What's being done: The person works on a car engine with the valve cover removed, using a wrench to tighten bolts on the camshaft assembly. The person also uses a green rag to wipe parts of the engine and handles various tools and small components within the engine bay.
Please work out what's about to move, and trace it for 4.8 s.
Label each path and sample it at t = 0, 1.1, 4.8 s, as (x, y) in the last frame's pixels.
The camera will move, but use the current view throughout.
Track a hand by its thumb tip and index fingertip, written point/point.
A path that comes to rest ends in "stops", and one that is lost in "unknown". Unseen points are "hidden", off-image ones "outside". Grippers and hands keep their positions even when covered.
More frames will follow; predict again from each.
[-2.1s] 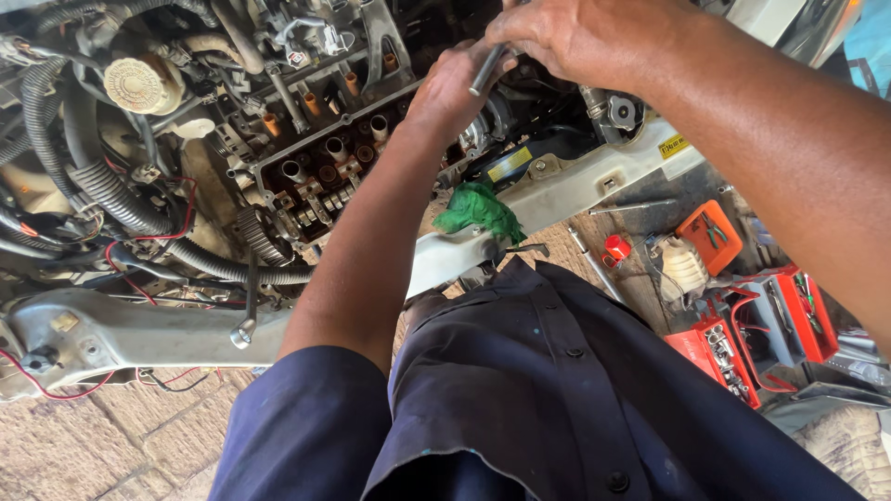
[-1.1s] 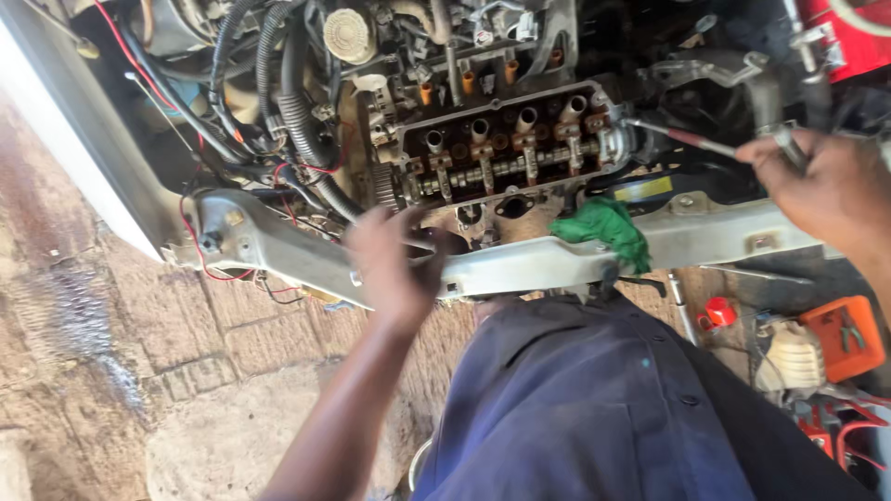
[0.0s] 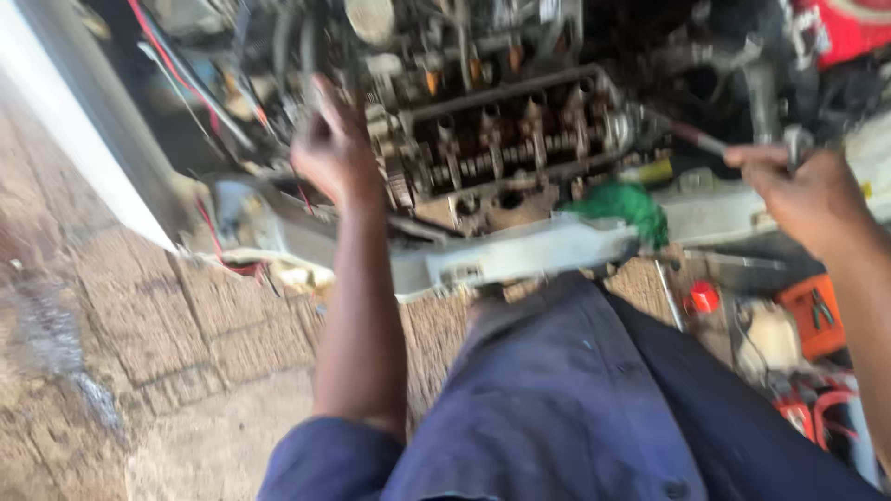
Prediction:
offset ring spanner: hidden (378, 227) (356, 147)
left hand: (327, 117)/(359, 160) (379, 251)/(374, 240) unknown
right hand: (745, 177)/(728, 167) (765, 191)/(745, 178) (370, 116)/(351, 86)

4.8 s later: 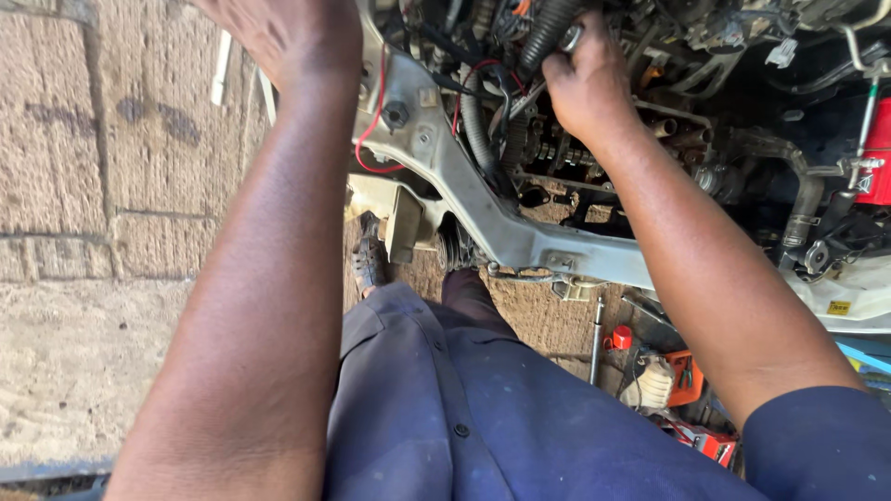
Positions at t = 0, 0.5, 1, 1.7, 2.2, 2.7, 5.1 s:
T-handle socket wrench: hidden hidden (204, 18) (226, 48) (209, 42) (191, 36) (174, 53)
offset ring spanner: (540, 84) (533, 87) (584, 106) (539, 187) (541, 93) (538, 117) (521, 158)
right hand: (557, 58)/(566, 16) (526, 99)/(542, 76) (547, 75)/(537, 95) (538, 189)/(538, 183) (548, 82)/(554, 76) (527, 94)/(530, 100) (514, 147)/(513, 155)

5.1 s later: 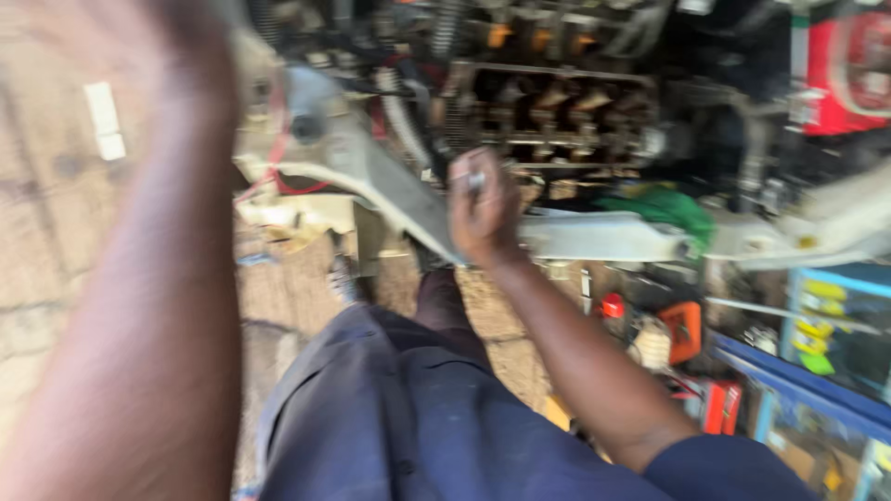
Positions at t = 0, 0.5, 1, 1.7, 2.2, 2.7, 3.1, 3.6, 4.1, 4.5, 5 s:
T-handle socket wrench: (102, 114) (117, 98) (133, 82) outside outside (753, 183) outside (813, 154) (805, 152) stops
offset ring spanner: (469, 170) (494, 94) (474, 159) (514, 161) (472, 142) (478, 164) (483, 181) stops
right hand: (457, 162)/(459, 169) (486, 62)/(492, 79) (461, 155)/(472, 155) (471, 151)/(467, 170) (447, 156)/(465, 153) outside/(885, 219) outside outside outside/(885, 140) (890, 129)/(879, 136) outside/(881, 143)

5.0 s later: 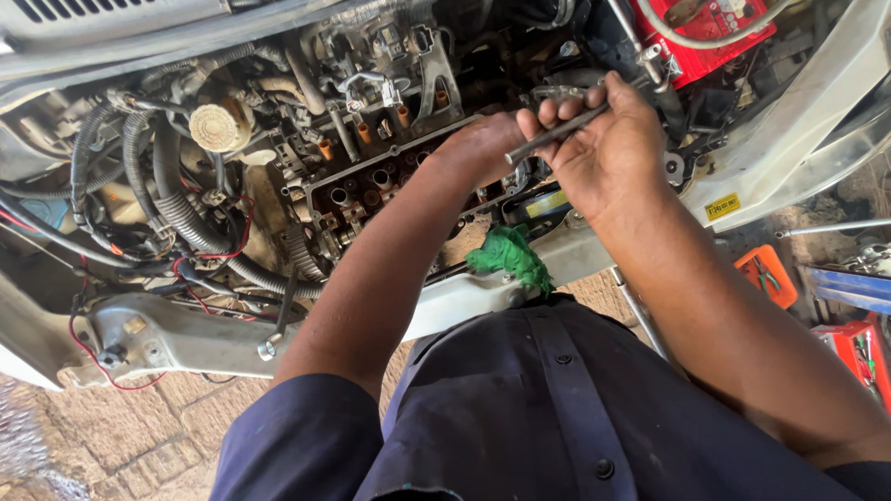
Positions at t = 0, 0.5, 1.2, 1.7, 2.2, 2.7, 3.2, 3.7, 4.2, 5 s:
T-handle socket wrench: (560, 131) (568, 154) (609, 164) (598, 164) (579, 109) (536, 137) (541, 134) (566, 162) (566, 162) (568, 176)
left hand: (527, 145)/(527, 151) (558, 133)/(573, 108) (566, 162)/(574, 155) (568, 147)/(567, 152) (611, 53)/(618, 92) (548, 156)/(542, 130) (556, 139)/(547, 125) (573, 181)/(571, 159) (570, 184)/(571, 162) (572, 185)/(568, 169)
right hand: (619, 80)/(595, 101) (619, 126)/(604, 121) (611, 142)/(613, 131) (602, 133)/(604, 122) (545, 148)/(544, 161) (500, 167)/(517, 102) (561, 174)/(583, 164) (574, 178)/(586, 158) (574, 174)/(574, 168) (591, 206)/(579, 143)

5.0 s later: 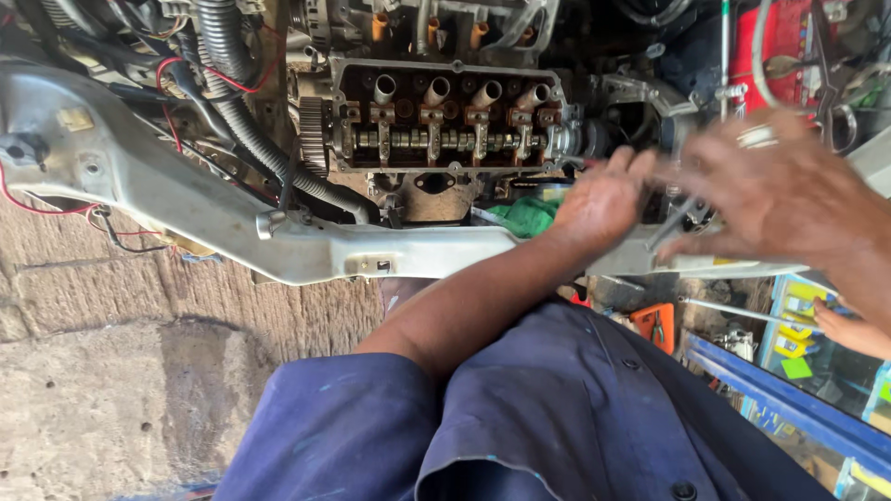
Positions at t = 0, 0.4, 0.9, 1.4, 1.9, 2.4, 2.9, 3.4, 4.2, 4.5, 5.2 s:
T-handle socket wrench: (654, 181) (663, 176) (663, 172) (668, 173) (688, 141) (678, 137) (673, 138) (674, 138) (674, 178) (670, 180) (666, 175)
left hand: (644, 192)/(645, 174) (643, 184)/(642, 168) (634, 186)/(641, 165) (639, 182)/(648, 166) (656, 155)/(677, 128) (653, 152)/(668, 125) (644, 153)/(655, 126) (644, 151)/(654, 125) (638, 185)/(659, 163) (640, 185)/(652, 167) (632, 179)/(644, 160)
right hand: (678, 219)/(697, 152) (689, 243)/(709, 221) (706, 219)/(714, 221) (712, 189)/(795, 129) (743, 140)/(790, 85) (768, 105)/(740, 102) (730, 148)/(762, 110) (773, 156)/(769, 176) (725, 176)/(729, 200) (739, 180)/(718, 177) (712, 218)/(735, 171)

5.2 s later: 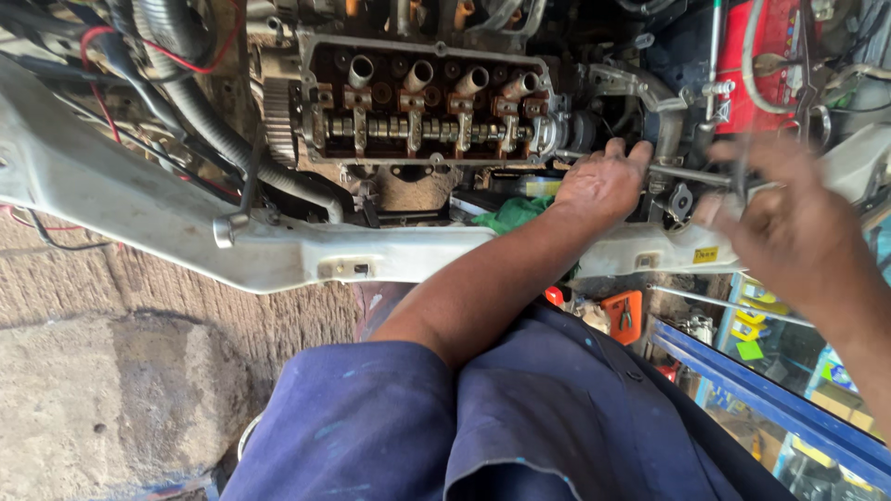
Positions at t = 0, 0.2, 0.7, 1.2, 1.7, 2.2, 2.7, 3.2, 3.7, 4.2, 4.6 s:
T-handle socket wrench: (663, 170) (660, 163) (646, 179) (632, 122) (595, 137) (593, 131) (616, 109) (578, 130) (592, 125) stops
left hand: (626, 173)/(638, 154) (627, 172)/(638, 150) (628, 177)/(629, 159) (678, 161)/(669, 186) (616, 180)/(602, 172) (602, 171)/(605, 181) (631, 147)/(640, 171) (586, 155)/(594, 163) (608, 167)/(602, 180) (606, 170)/(603, 174) (605, 152)/(607, 169)
right hand: (712, 216)/(737, 168) (721, 216)/(732, 194) (802, 188)/(779, 195) (680, 232)/(694, 190) (636, 226)/(637, 187) (621, 221)/(622, 179) (660, 139)/(646, 122) (608, 226)/(612, 183) (603, 248)/(630, 197) (621, 220)/(619, 173) (623, 208)/(621, 165)

